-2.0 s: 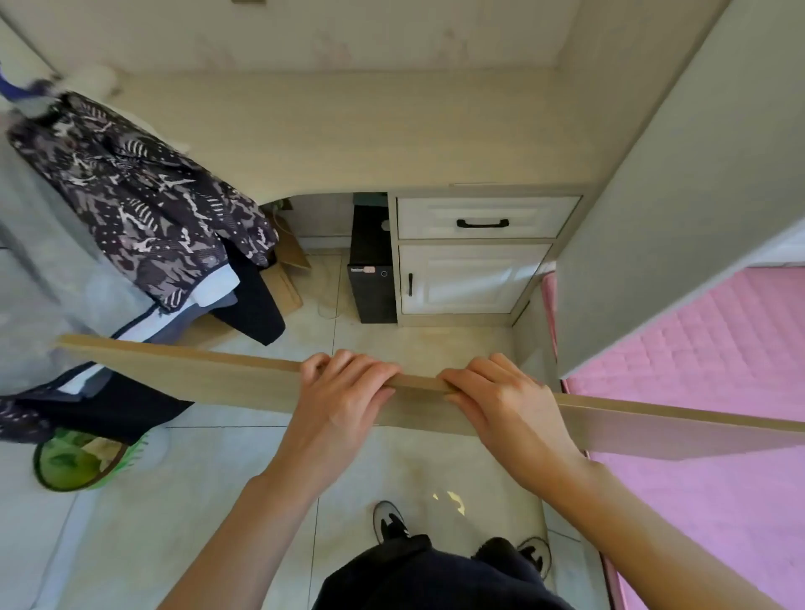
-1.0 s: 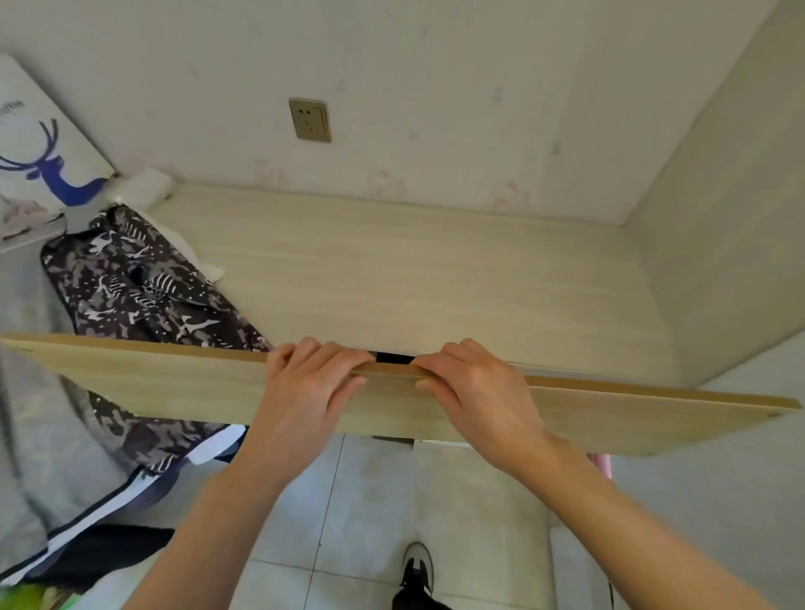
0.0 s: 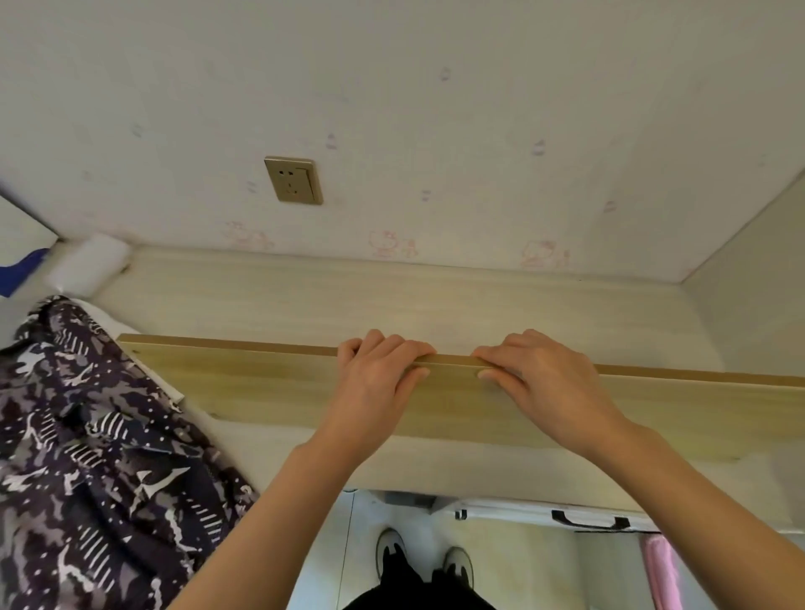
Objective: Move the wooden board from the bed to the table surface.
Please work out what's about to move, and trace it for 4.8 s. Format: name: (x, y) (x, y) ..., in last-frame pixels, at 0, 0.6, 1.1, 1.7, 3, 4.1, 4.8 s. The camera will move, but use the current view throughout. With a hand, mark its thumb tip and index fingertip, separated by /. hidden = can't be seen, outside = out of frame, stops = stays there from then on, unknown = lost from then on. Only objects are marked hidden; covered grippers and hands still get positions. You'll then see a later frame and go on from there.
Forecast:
long wooden board: (453, 402) (443, 393) (428, 377) (414, 370) (420, 390) (418, 378) (419, 375)
left hand: (422, 362)/(431, 353) (413, 353)/(420, 346) (396, 334)/(395, 313) (347, 368)/(326, 333) (341, 372)/(322, 347) (320, 386)/(305, 359) (329, 392)/(308, 369)
right hand: (481, 367)/(466, 354) (462, 353)/(448, 347) (446, 323)/(440, 317) (424, 338)/(439, 307) (434, 341)/(435, 326) (440, 404)/(450, 375) (453, 405)/(463, 383)

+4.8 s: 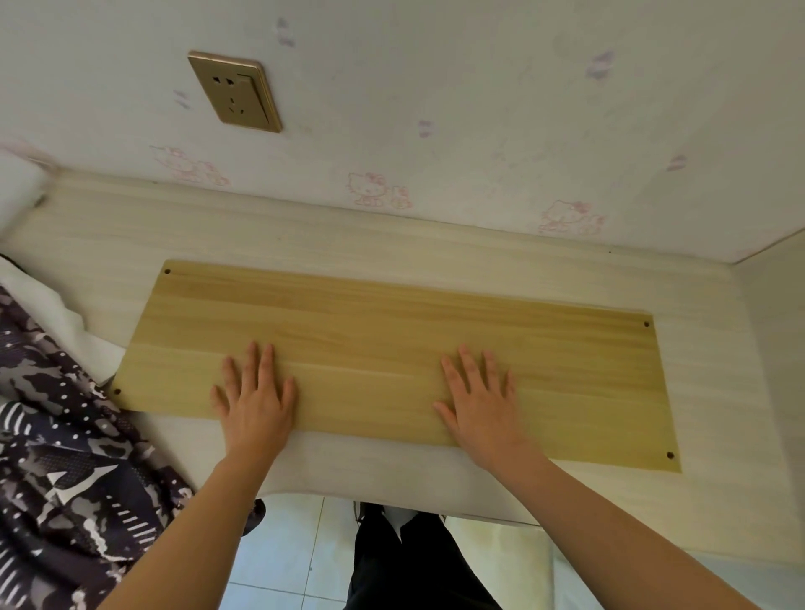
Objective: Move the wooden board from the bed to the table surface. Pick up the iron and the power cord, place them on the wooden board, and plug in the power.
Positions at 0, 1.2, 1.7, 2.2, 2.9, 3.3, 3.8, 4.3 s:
left hand: (290, 378)/(266, 348) (380, 543)/(402, 512) outside outside outside outside outside outside
right hand: (437, 404)/(453, 373) outside/(519, 583) outside outside outside outside outside outside

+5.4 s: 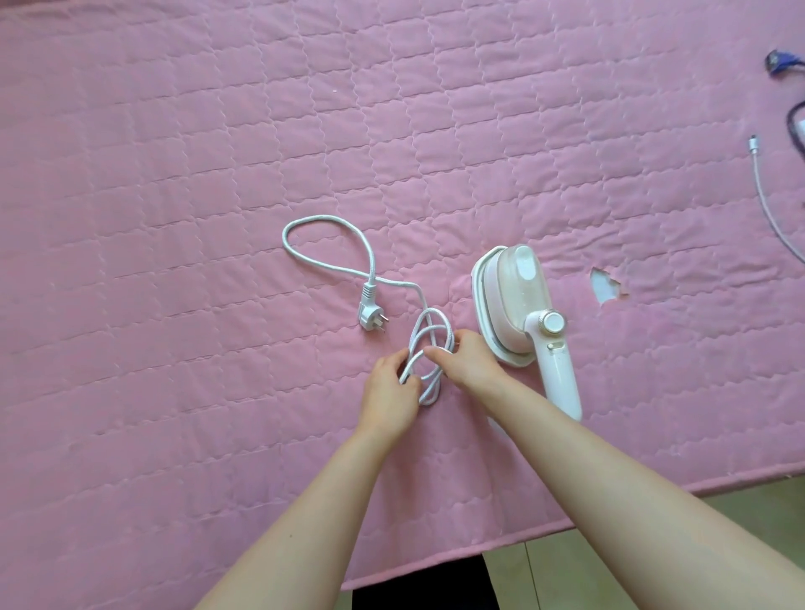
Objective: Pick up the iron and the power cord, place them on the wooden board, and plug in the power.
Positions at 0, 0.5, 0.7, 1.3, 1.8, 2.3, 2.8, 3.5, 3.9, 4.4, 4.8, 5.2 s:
small cream handheld iron: (535, 312) (535, 312) (535, 312) (535, 312) (535, 312) (535, 312) (535, 312) (531, 309) (544, 308) (540, 323) (453, 307) hidden
white iron resting base: (487, 314) (487, 314) (487, 314) (487, 314) (487, 314) (487, 314) (487, 314) (482, 303) (488, 314) (454, 346) (265, 384) hidden
white power cord with plug: (425, 342) (422, 351) (421, 343) (405, 333) (433, 360) (434, 356) (453, 345) (476, 351) (480, 351) (429, 400) (195, 553) hidden
left hand: (415, 378)/(423, 351) (326, 295)/(332, 300) (320, 249)/(321, 262) (391, 234)/(382, 235) (451, 343)/(441, 333) (450, 356)/(437, 347) (452, 332)/(440, 329) (490, 339)/(468, 327) (490, 339)/(467, 324) (435, 383)/(430, 375) (218, 502)/(193, 496) unknown
right hand: (422, 350)/(435, 351) (430, 348)/(438, 348) (432, 346)/(435, 344) (437, 341)/(437, 334) (446, 332)/(466, 334) (462, 334)/(469, 327) (545, 335)/(565, 313) (544, 341)/(558, 342) (559, 359)/(572, 356) (581, 399)/(596, 411) (550, 552)/(596, 559) unknown

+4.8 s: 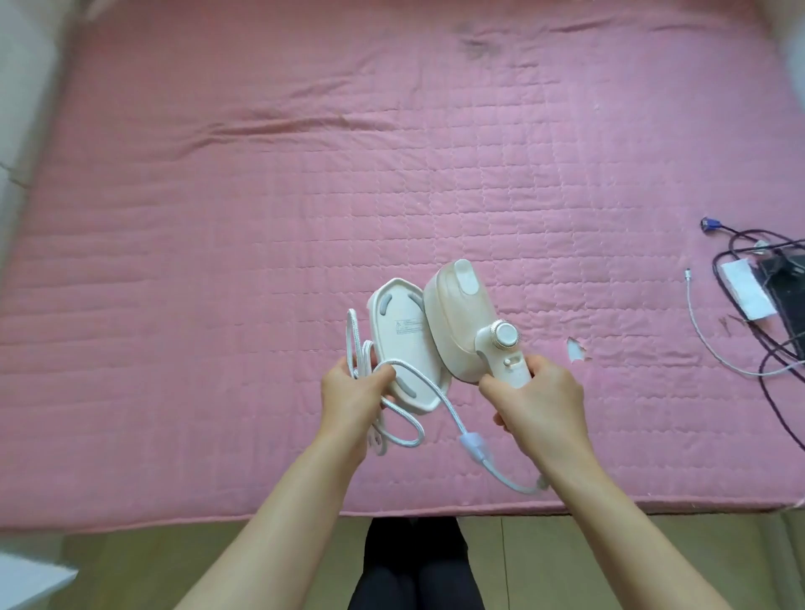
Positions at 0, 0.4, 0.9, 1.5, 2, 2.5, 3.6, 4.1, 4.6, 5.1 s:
small cream handheld iron: (474, 327) (373, 331) (229, 536) outside hidden hidden hidden hidden outside outside
white iron resting base: (406, 342) (205, 449) outside hidden hidden hidden hidden hidden hidden hidden
white power cord with plug: (380, 390) (261, 475) outside outside hidden hidden hidden outside outside outside
left hand: (388, 376)/(382, 372) (268, 455)/(258, 457) outside outside unknown
right hand: (491, 385)/(503, 392) (410, 404)/(424, 407) outside/(342, 582) outside unknown

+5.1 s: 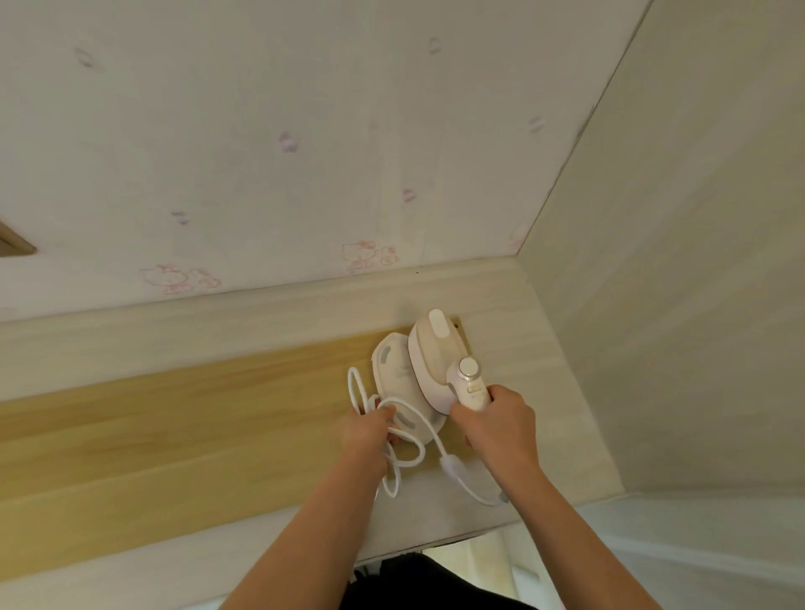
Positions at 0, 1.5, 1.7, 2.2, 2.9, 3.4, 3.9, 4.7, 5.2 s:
small cream handheld iron: (445, 362) (421, 383) (420, 382) (429, 373) stops
white iron resting base: (401, 384) (360, 363) stops
white power cord with plug: (390, 428) (306, 449) (301, 451) (278, 466) (248, 432) (223, 417) (124, 420) (85, 430) (102, 476)
left hand: (392, 408)/(383, 410) (322, 440)/(308, 436) (319, 444)/(307, 441) (264, 430)/(272, 423) (137, 409)/(178, 399) outside/(34, 392) outside outside outside
right hand: (454, 411)/(468, 410) (417, 432)/(431, 436) (415, 429)/(430, 434) (363, 412)/(378, 376) (307, 398)/(318, 388) (343, 367)/(347, 365) (330, 391)/(333, 381) (58, 473)/(64, 462) (61, 379)/(35, 359)

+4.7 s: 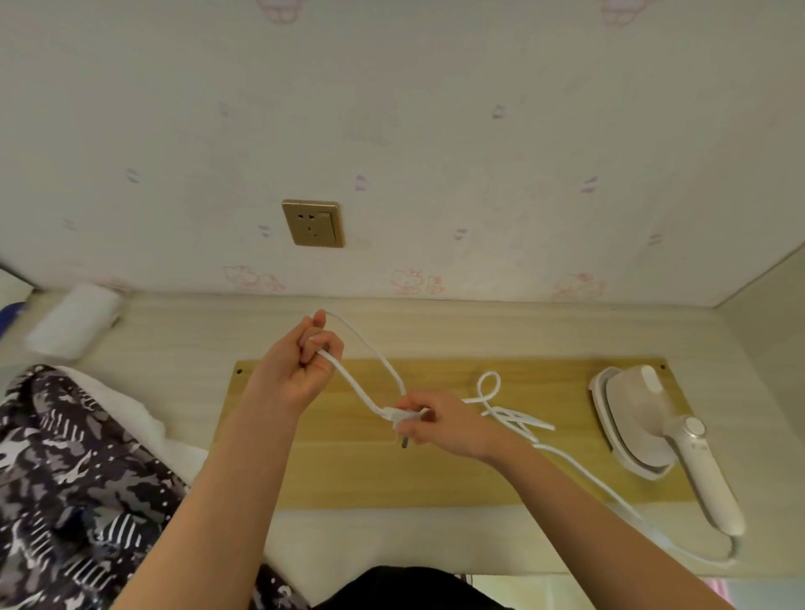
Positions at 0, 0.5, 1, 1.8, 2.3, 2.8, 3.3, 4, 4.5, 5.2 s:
white power cord with plug: (415, 396) (413, 439) (409, 452) (378, 415) (377, 401) (376, 399) stops
left hand: (313, 320)/(322, 314) (317, 427)/(296, 401) (364, 324)/(371, 318) (310, 276)/(308, 265) (304, 254)/(299, 238) (303, 249)/(301, 235) (302, 248)/(300, 236) (299, 272)/(299, 265) (388, 397)/(386, 382) (466, 584)/(466, 555)
right hand: (396, 426)/(391, 419) (425, 352)/(410, 332) (372, 317)/(357, 309) (308, 256)/(312, 246) (310, 250)/(310, 237) (313, 241)/(314, 235) (316, 240)/(314, 234) (350, 268)/(356, 255) (460, 390)/(455, 367) (538, 572)/(533, 534)

